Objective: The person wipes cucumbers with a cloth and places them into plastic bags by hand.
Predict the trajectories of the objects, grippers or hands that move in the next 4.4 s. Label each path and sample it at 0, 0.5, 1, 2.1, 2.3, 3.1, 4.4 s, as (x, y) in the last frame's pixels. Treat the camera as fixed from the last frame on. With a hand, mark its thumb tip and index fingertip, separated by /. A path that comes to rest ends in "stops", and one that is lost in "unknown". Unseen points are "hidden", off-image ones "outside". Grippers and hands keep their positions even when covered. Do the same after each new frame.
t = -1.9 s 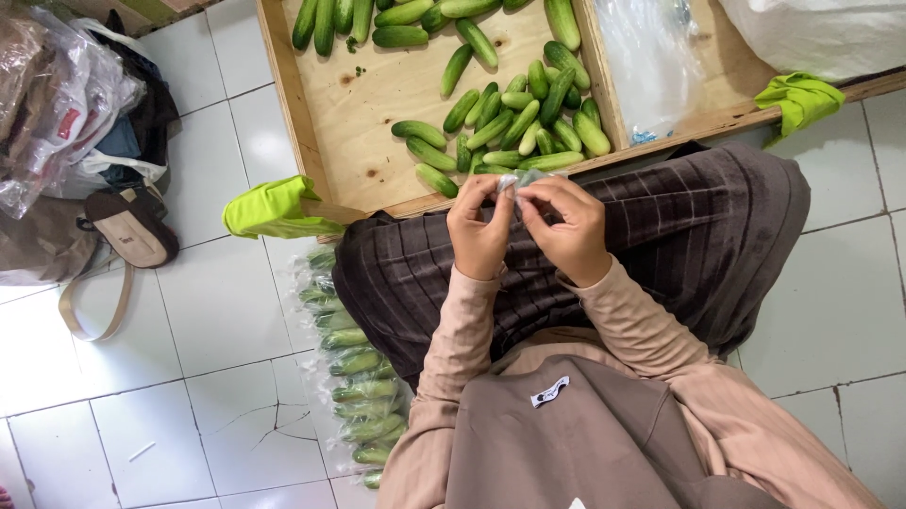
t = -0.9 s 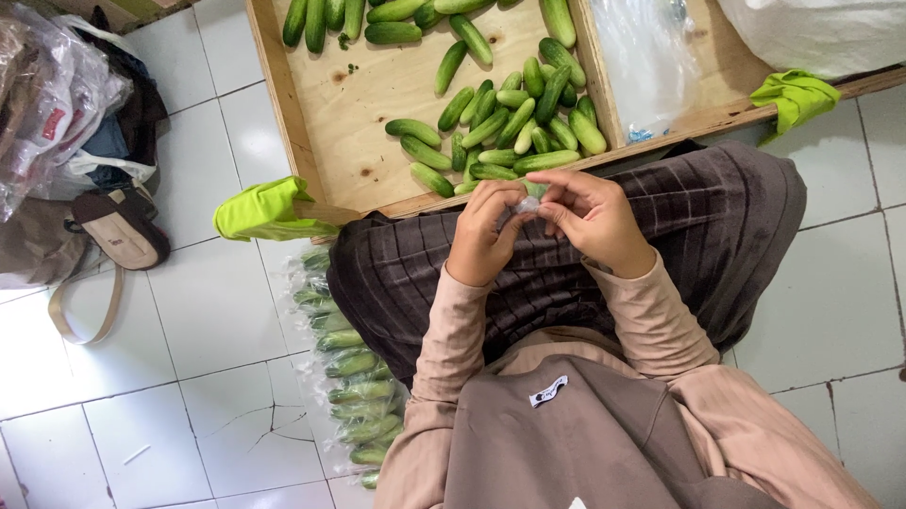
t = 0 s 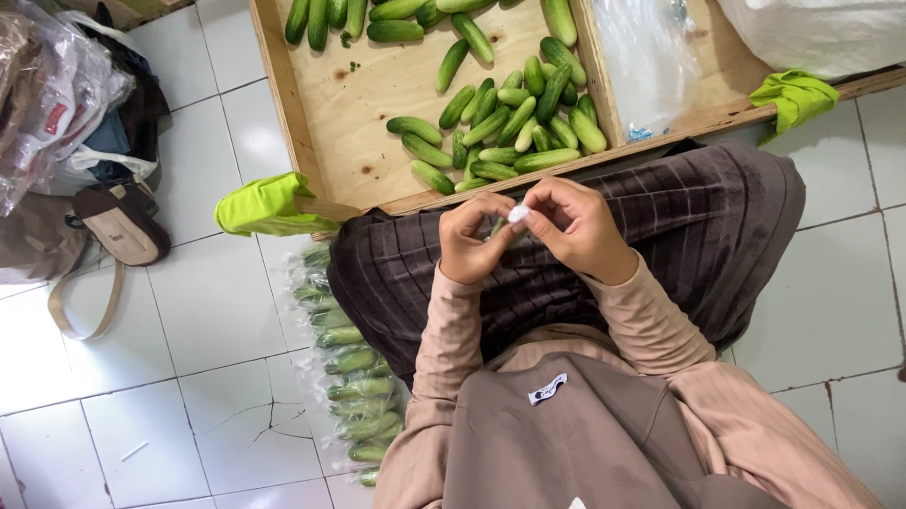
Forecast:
cucumber in a clear plastic bag: (510, 222) (510, 212) (510, 219) (538, 226) (539, 226) (474, 230) (395, 469)
left hand: (527, 221)/(513, 220) (506, 206)/(503, 209) (506, 208)/(491, 211) (539, 219)/(535, 205) (536, 219)/(534, 205) (463, 216)/(442, 201) (407, 462)/(398, 474)
right hand: (524, 209)/(524, 214) (515, 205)/(513, 203) (519, 209)/(517, 219) (549, 181)/(550, 197) (548, 183)/(550, 195) (491, 243)/(488, 218) (401, 480)/(393, 465)

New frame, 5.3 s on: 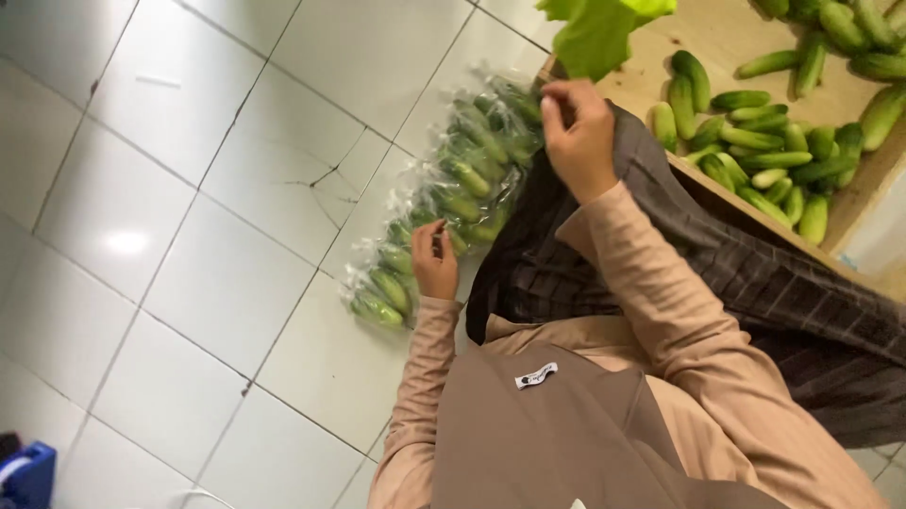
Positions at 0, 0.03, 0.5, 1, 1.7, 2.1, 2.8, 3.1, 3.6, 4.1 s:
lime green cloth: (599, 28) (599, 28) (606, 19) (819, 172) (728, 251) (731, 236) (730, 228) (751, 212) (763, 219) (740, 235)
plump green cucumber: hidden hidden hidden hidden outside outside outside outside (824, 7) (764, 61)
long green cucumber: hidden hidden hidden hidden (835, 36) (835, 36) (835, 36) (835, 36) (858, 47) (872, 67)
slender striped cucumber: (798, 69) (798, 69) (798, 69) (798, 69) (798, 69) (798, 69) (798, 69) (798, 69) (821, 88) (841, 108)
short dark green cucumber: outside outside outside outside outside outside outside outside (755, 24) (690, 70)
light green cucumber: hidden hidden hidden hidden outside outside outside outside (799, 10) (725, 67)
left hand: (443, 232)/(444, 223) (454, 226)/(455, 216) (579, 169)/(588, 159) (681, 146)/(697, 137) (730, 180)/(723, 172) (740, 124)/(737, 119) (780, 17)/outside (783, 24)/outside (778, 40)/outside (718, 95)/(744, 44)
right hand: (547, 99)/(544, 92) (567, 85)/(569, 72) (617, 53)/(625, 62) (866, 182)/(857, 207) (750, 230)/(750, 240) (749, 213)/(749, 221) (741, 206)/(741, 216) (759, 203)/(759, 214) (774, 203)/(775, 216) (751, 213)/(752, 224)

